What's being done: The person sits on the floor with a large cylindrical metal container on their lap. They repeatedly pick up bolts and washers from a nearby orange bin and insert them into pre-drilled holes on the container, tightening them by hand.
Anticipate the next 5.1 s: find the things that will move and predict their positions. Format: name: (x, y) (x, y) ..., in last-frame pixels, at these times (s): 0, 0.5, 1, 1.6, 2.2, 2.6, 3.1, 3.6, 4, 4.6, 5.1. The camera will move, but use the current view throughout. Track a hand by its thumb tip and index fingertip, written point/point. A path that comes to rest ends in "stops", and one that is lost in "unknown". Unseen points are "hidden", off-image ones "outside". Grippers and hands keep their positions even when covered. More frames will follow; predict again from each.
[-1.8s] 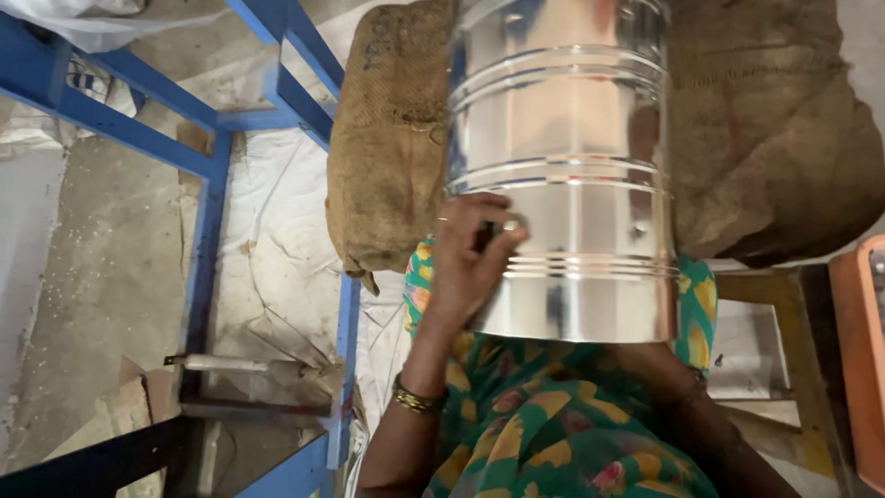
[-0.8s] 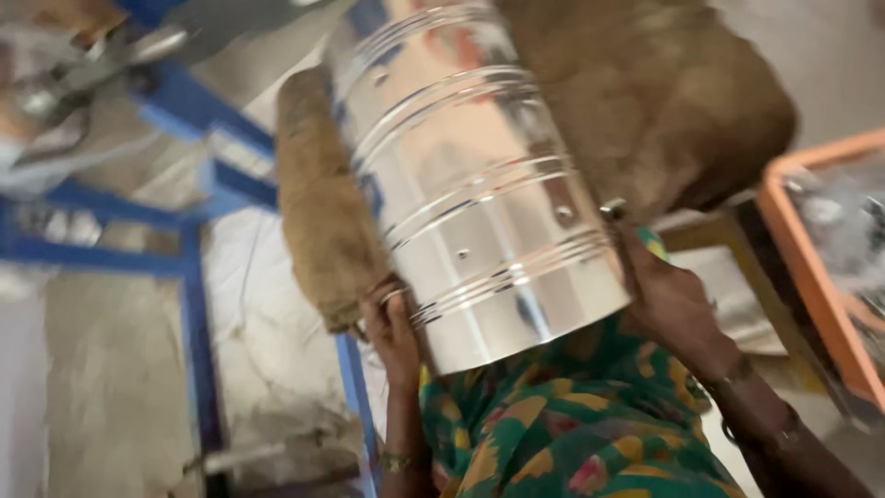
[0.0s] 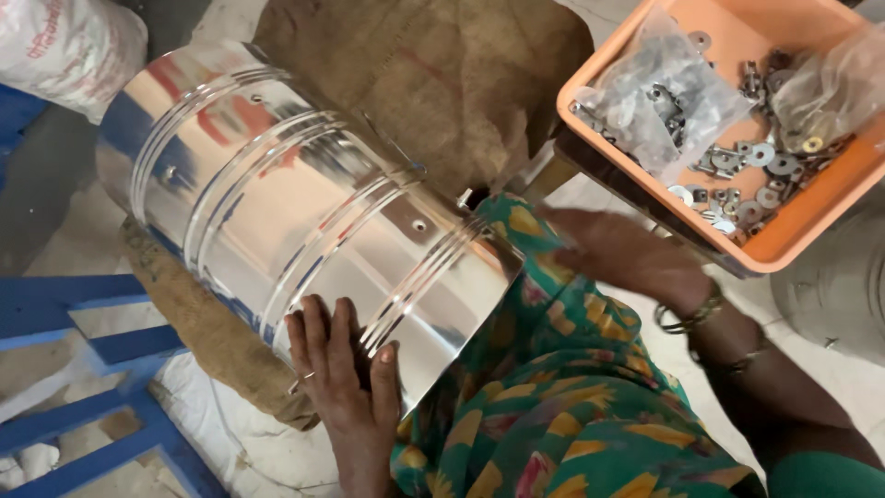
large ribbed steel container: (304, 228) (308, 207) (307, 211) (302, 213) (314, 229) (308, 227) (311, 236) (309, 238) (303, 237) (274, 246) (241, 311)
flat metal washer: hidden hidden hidden hidden hidden hidden hidden hidden hidden (646, 71) (330, 311)
left hand: (387, 342)/(341, 302) (380, 340)/(338, 300) (379, 342)/(335, 300) (376, 338)/(333, 301) (374, 348)/(334, 310) (371, 345)/(332, 306) (371, 344)/(331, 307) (371, 347)/(328, 310) (374, 348)/(327, 312) (323, 352)/(274, 318) (301, 370)/(278, 349)
right hand: (544, 256)/(532, 201) (828, 127)/(822, 113) (745, 161)/(758, 147) (735, 147)/(747, 141) (712, 69)/(726, 68) (743, 77)/(755, 79) (707, 33)/(718, 29) (695, 32)/(705, 22) (697, 51)/(719, 44) (661, 70)/(668, 89) (329, 309)/(344, 303)

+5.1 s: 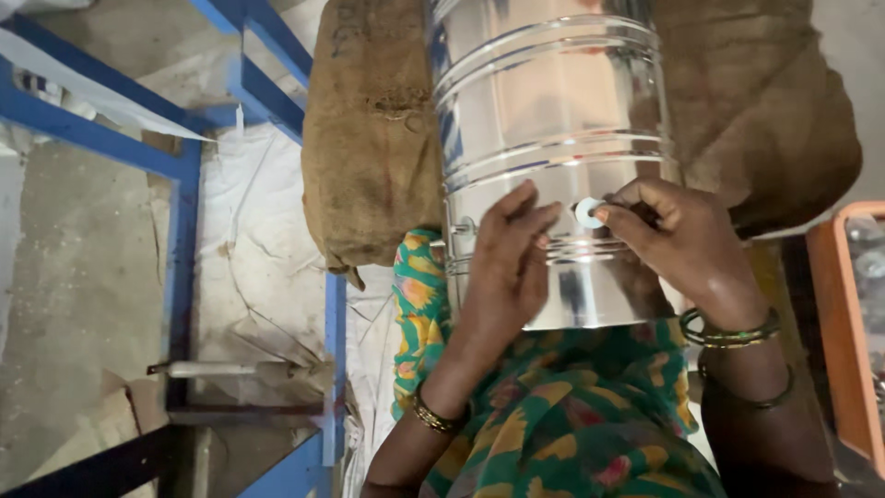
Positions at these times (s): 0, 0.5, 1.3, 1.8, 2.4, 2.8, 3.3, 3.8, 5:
large ribbed steel container: (556, 152) (535, 156) (529, 162) (529, 162) (529, 162) (529, 162) (545, 160) (551, 145) (546, 148)
flat metal washer: (590, 213) (577, 211) (574, 212) (575, 210) (570, 207) (574, 211) hidden hidden hidden
steel bolt: hidden (643, 197) (587, 202) (588, 200) (568, 202) (578, 208) (574, 231) (575, 227) (583, 223)
left hand: (542, 239)/(554, 207) (551, 251)/(565, 217) (552, 255)/(565, 220) (553, 254)/(566, 218) (552, 253)/(563, 218) (555, 246)/(551, 208) (592, 235)/(586, 213) (586, 231)/(572, 226) (596, 232)/(582, 222)
right hand: (598, 212)/(603, 217) (660, 186)/(659, 155) (614, 192)/(611, 178) (614, 194)/(609, 178) (600, 211)/(576, 207) (664, 222)/(670, 205) (583, 369)/(562, 359) (629, 240)/(609, 229) (626, 234)/(593, 219)

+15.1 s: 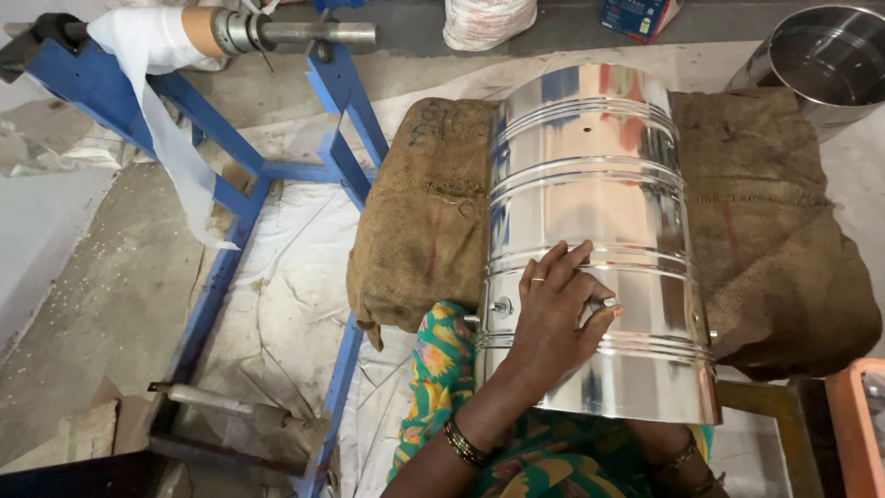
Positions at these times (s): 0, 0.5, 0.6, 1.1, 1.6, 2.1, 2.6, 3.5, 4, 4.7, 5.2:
large ribbed steel container: (589, 245) (583, 232) (580, 232) (564, 250) (573, 234) (611, 226) (629, 230) (630, 231) stops
steel bolt: (608, 302) (582, 298) (560, 299) (511, 287) (477, 288) stops
left hand: (614, 313)/(602, 300) (585, 307)/(577, 292) (570, 306)/(560, 291) (515, 291)/(502, 280) (485, 292)/(478, 285) (561, 310)/(568, 279) (619, 344)/(621, 294) stops
right hand: (616, 361)/(625, 335) (628, 348)/(608, 339) (625, 363)/(608, 355) (664, 424)/(683, 372) (668, 407)/(688, 347) (676, 405)/(699, 364) outside outside outside outside outside

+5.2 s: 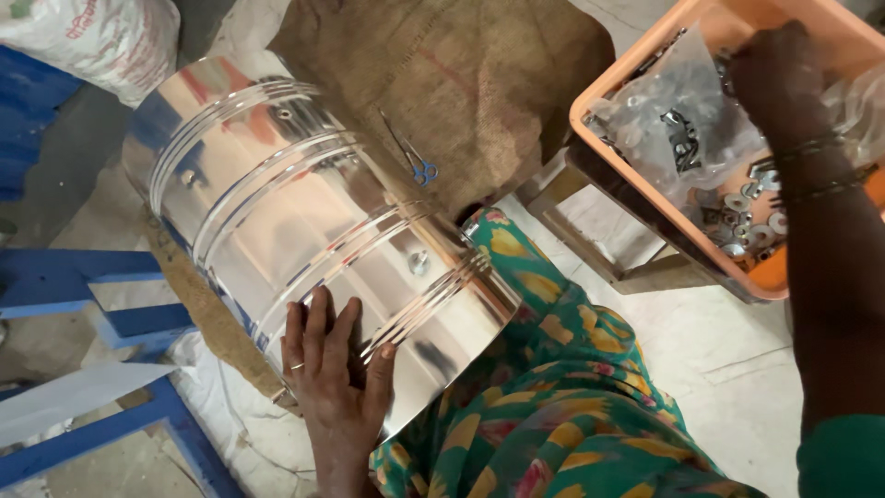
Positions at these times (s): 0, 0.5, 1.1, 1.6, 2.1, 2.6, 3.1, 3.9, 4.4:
large ribbed steel container: (318, 238) (304, 230) (299, 231) (303, 247) (276, 281) (279, 296) stops
flat metal washer: hidden hidden hidden (549, 207) (329, 331) (324, 337) (318, 337) (318, 327) (326, 316)
steel bolt: hidden (833, 74) (712, 139) (600, 199) (344, 298) (374, 263) (353, 288) (333, 322) (331, 312)
left hand: (389, 342)/(353, 306) (386, 337)/(349, 303) (386, 337)/(347, 303) (377, 331)/(337, 300) (328, 344)/(315, 343) (325, 348)/(315, 348) (312, 348)/(311, 343) (321, 346)/(315, 333) (287, 365)/(295, 337)
right hand: (719, 59)/(745, 74) (865, 51)/(833, 77) (755, 161)/(775, 157) (561, 210)/(561, 202) (332, 317)/(336, 321) (380, 261)/(350, 239) (363, 271)/(362, 279) (341, 329)/(340, 317) (334, 314)/(331, 299)

